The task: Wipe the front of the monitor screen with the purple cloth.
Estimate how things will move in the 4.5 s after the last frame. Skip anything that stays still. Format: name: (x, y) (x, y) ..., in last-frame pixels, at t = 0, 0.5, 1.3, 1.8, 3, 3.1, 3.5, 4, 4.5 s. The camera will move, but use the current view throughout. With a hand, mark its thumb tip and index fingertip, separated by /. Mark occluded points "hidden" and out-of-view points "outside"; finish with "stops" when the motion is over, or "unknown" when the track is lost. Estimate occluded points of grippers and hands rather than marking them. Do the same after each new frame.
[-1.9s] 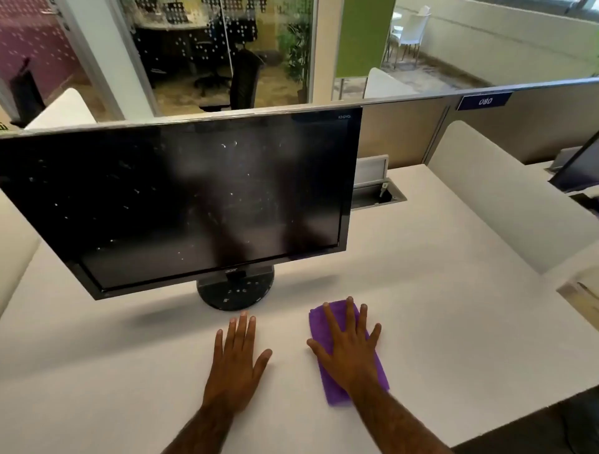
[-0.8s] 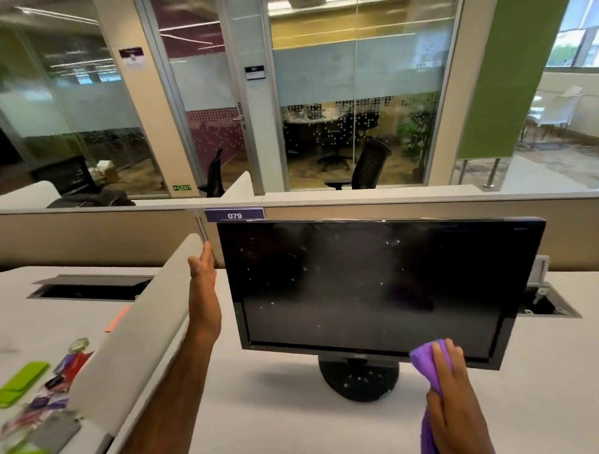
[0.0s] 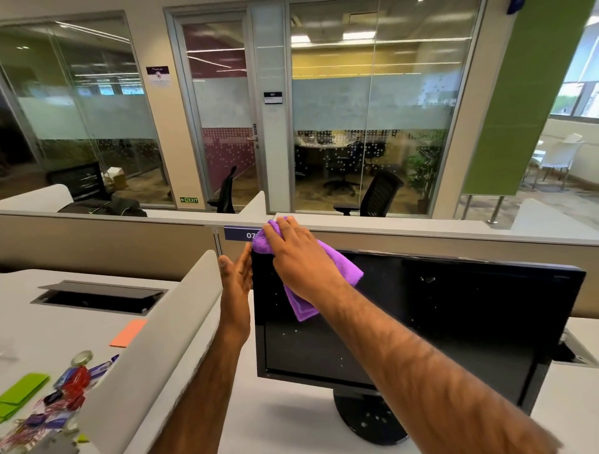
purple cloth: (307, 269) (329, 274) (364, 280) (388, 282) (445, 288) (466, 290) (516, 298) (532, 301) (578, 309)
left hand: (229, 254)/(251, 243) (245, 256)/(255, 238) (242, 261)/(250, 254) (223, 265)/(250, 257) (233, 265)/(256, 256) (232, 263)/(256, 256) (229, 263)/(254, 259) (397, 265)/(376, 230) (448, 282)/(431, 247)
right hand: (279, 249)/(269, 219) (301, 269)/(285, 231) (328, 272)/(319, 232) (359, 274)/(344, 234) (415, 277)/(396, 239) (433, 279)/(412, 239) (477, 284)/(454, 241) (489, 286)/(471, 242) (529, 290)/(513, 247)

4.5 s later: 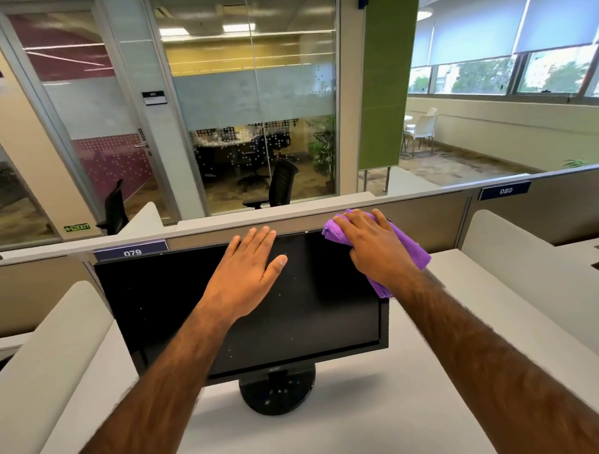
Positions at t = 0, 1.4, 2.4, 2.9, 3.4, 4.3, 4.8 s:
purple cloth: (378, 251) (393, 280) (398, 343) (386, 326) (389, 376) (365, 370) (371, 275)
left hand: (282, 255)/(272, 227) (282, 259)/(272, 228) (280, 259)/(272, 229) (279, 260)/(272, 230) (278, 261)/(272, 229) (274, 261)/(272, 230) (268, 258)/(273, 229)
right hand: (353, 244)/(337, 212) (390, 262)/(390, 241) (394, 327)/(395, 308) (391, 314)/(393, 296) (392, 351)/(388, 345) (374, 349)/(381, 332) (351, 285)/(357, 256)

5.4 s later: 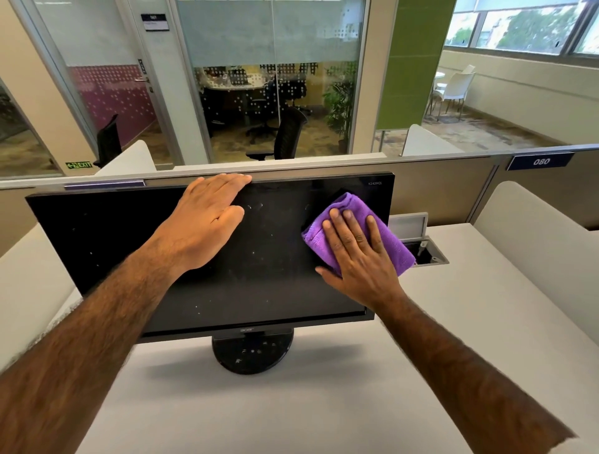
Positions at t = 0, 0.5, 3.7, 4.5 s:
purple cloth: (358, 241) (353, 237) (357, 303) (339, 301)
left hand: (235, 205)/(249, 174) (231, 202)/(241, 171) (26, 250)/(65, 238) (22, 253)/(55, 243)
right hand: (320, 263)/(331, 219) (322, 254)/(328, 216) (355, 313)/(319, 302) (337, 317)/(304, 306)

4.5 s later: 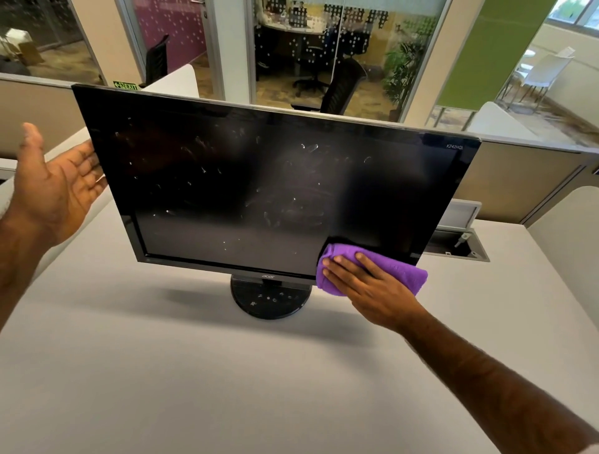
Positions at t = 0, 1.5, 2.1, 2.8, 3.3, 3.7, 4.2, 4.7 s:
purple cloth: (369, 271) (353, 261) (357, 248) (363, 195) (352, 202) (343, 187) (334, 185) (325, 203)
left hand: (66, 149)/(97, 147) (43, 153)/(104, 159) (39, 150)/(104, 159) (44, 150)/(103, 159) (51, 151)/(109, 160) (42, 151)/(101, 157) stops
right hand: (361, 287)/(331, 268) (337, 279)/(315, 256) (339, 267)/(317, 242) (327, 214)/(331, 175) (321, 223)/(315, 185) (312, 208)/(307, 167) (306, 213)/(296, 175) (302, 228)/(285, 193)

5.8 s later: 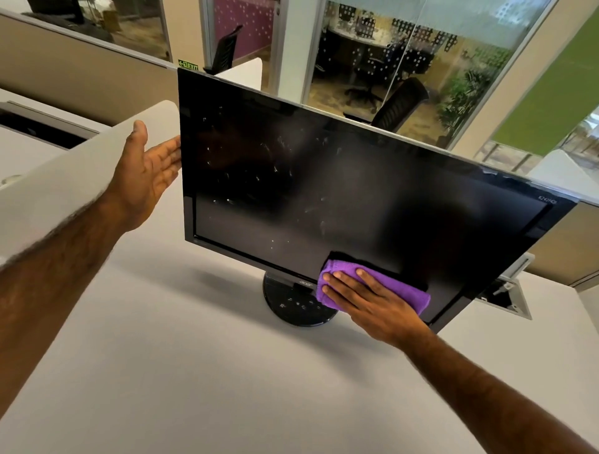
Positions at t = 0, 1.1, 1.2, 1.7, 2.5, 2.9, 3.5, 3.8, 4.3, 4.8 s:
purple cloth: (371, 290) (392, 295) (383, 292) (384, 274) (453, 247) (429, 226) (457, 253) (438, 279) (409, 293) (387, 277)
right hand: (367, 299)/(331, 283) (379, 310)/(349, 289) (369, 304)/(339, 283) (358, 292)/(342, 265) (411, 243)/(449, 210) (386, 216)/(428, 183) (423, 228)/(479, 214) (398, 282)/(420, 253) (383, 305)/(369, 279) (368, 291)/(346, 265)

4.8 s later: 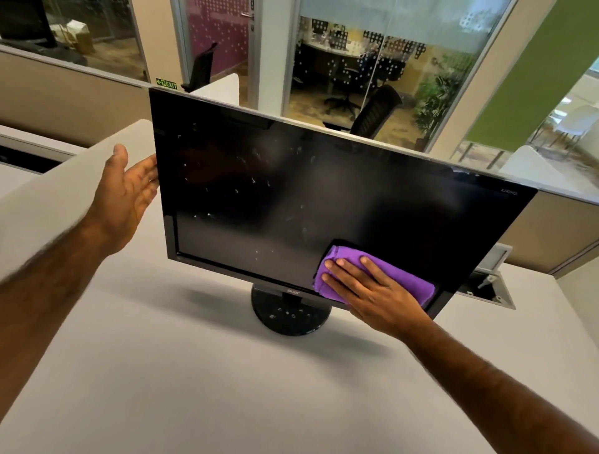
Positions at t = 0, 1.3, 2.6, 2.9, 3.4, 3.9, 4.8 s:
purple cloth: (372, 278) (358, 258) (347, 254) (327, 280) (327, 252) (340, 220) (348, 187)
right hand: (355, 294)/(331, 270) (342, 273)/(314, 249) (329, 270)/(303, 243) (321, 293)/(285, 274) (314, 271)/(283, 247) (319, 236)/(294, 205) (323, 209)/(299, 168)

